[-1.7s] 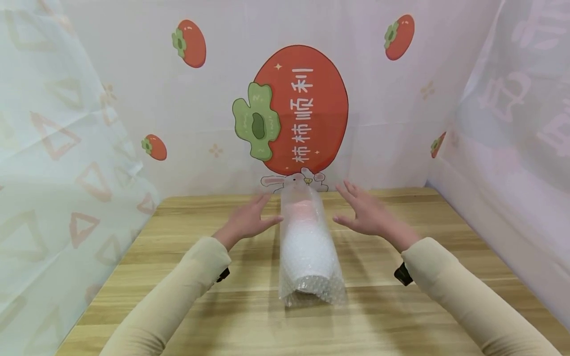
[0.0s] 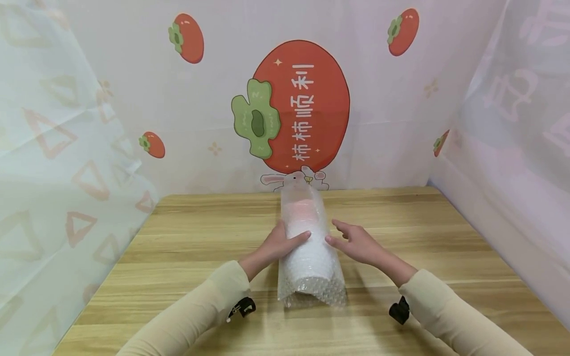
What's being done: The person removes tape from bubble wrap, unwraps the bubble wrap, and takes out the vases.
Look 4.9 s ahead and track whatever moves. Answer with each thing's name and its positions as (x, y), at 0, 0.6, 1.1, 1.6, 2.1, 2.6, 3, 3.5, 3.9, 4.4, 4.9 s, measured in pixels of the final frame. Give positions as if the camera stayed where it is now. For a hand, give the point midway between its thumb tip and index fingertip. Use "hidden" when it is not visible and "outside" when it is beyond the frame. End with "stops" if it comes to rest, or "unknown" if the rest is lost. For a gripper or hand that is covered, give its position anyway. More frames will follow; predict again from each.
right hand: (325, 229) (321, 232) (320, 232) (320, 233) (321, 233) (320, 232) (321, 232) (320, 233) (321, 228) (319, 215) (315, 212)

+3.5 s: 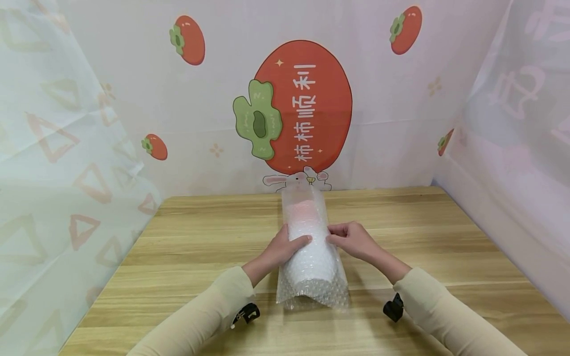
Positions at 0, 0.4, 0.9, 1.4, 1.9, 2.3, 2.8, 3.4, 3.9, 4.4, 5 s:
right hand: (323, 234) (324, 229) (322, 216) (318, 213) (317, 215) (317, 215) (318, 214) (318, 215) (318, 213) (319, 206) (316, 202)

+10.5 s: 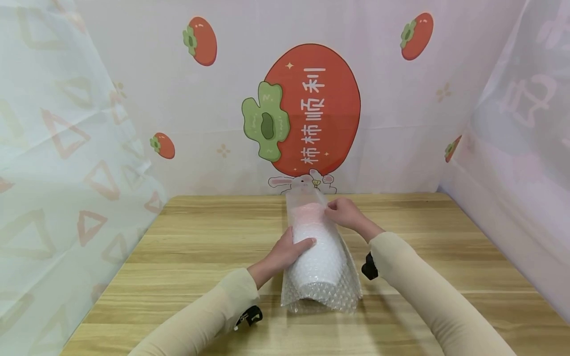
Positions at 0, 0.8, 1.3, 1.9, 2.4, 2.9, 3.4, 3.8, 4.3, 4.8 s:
right hand: (320, 211) (328, 214) (333, 219) (345, 223) (352, 229) (356, 234) (358, 234) (353, 239) (348, 248) (348, 255)

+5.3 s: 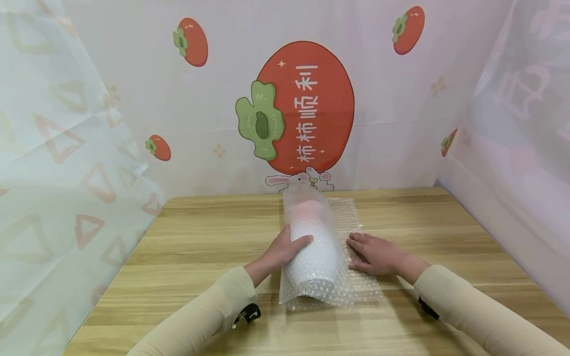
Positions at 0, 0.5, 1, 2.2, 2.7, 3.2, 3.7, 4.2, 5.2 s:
left hand: (300, 232) (300, 231) (298, 227) (320, 238) (319, 237) (312, 234) (302, 232) (299, 234) (305, 233)

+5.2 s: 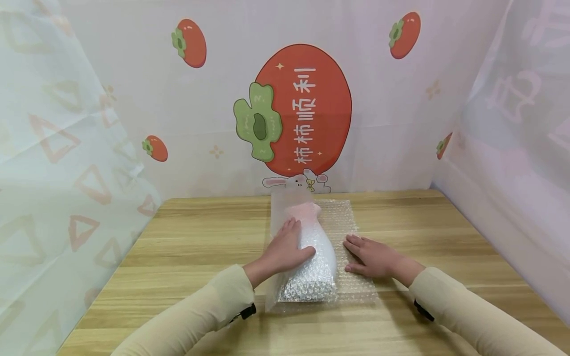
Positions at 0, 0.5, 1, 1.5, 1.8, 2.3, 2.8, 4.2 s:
left hand: (302, 234) (308, 236) (306, 237) (299, 237) (295, 237) (296, 238) (297, 238) (265, 241)

